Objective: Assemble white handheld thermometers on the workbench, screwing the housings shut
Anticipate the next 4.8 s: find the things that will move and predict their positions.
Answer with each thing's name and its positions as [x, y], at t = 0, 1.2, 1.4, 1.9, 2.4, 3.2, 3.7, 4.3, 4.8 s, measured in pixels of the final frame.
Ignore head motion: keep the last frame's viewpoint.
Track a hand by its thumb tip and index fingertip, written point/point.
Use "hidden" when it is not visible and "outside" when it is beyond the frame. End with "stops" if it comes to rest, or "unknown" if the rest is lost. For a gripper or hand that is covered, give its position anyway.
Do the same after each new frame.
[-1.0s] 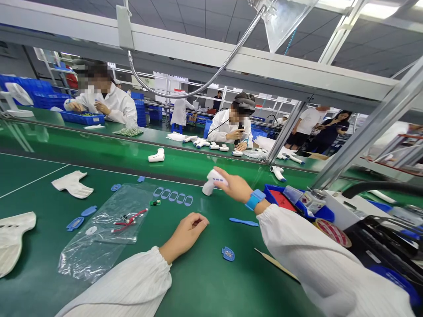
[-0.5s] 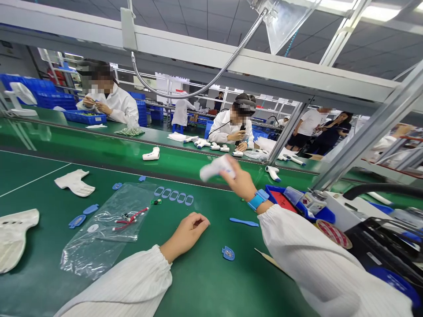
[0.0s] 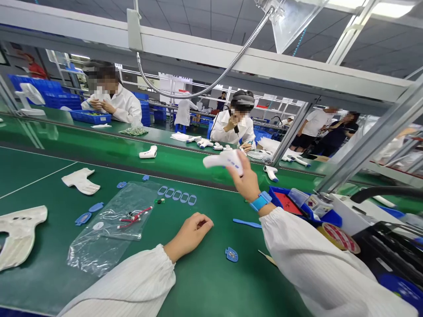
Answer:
white handheld thermometer with blue buttons: [226, 161] [222, 174] [221, 179] [211, 191] [211, 198] [214, 219] [215, 220] [187, 241] [172, 219]
left hand: [212, 222]/[213, 227] [211, 221]/[213, 227] [211, 222]/[212, 227] [209, 215]/[200, 198] [210, 227]/[203, 213] [202, 246]/[202, 228] [182, 202]/[183, 199] [195, 211]/[205, 227] [186, 207]/[184, 196]
right hand: [224, 172]/[224, 161] [226, 175]/[226, 163] [226, 176]/[226, 165] [219, 187]/[217, 173] [200, 220]/[200, 210] [202, 238]/[197, 227] [207, 223]/[205, 212] [206, 224]/[198, 211] [233, 256]/[225, 250]

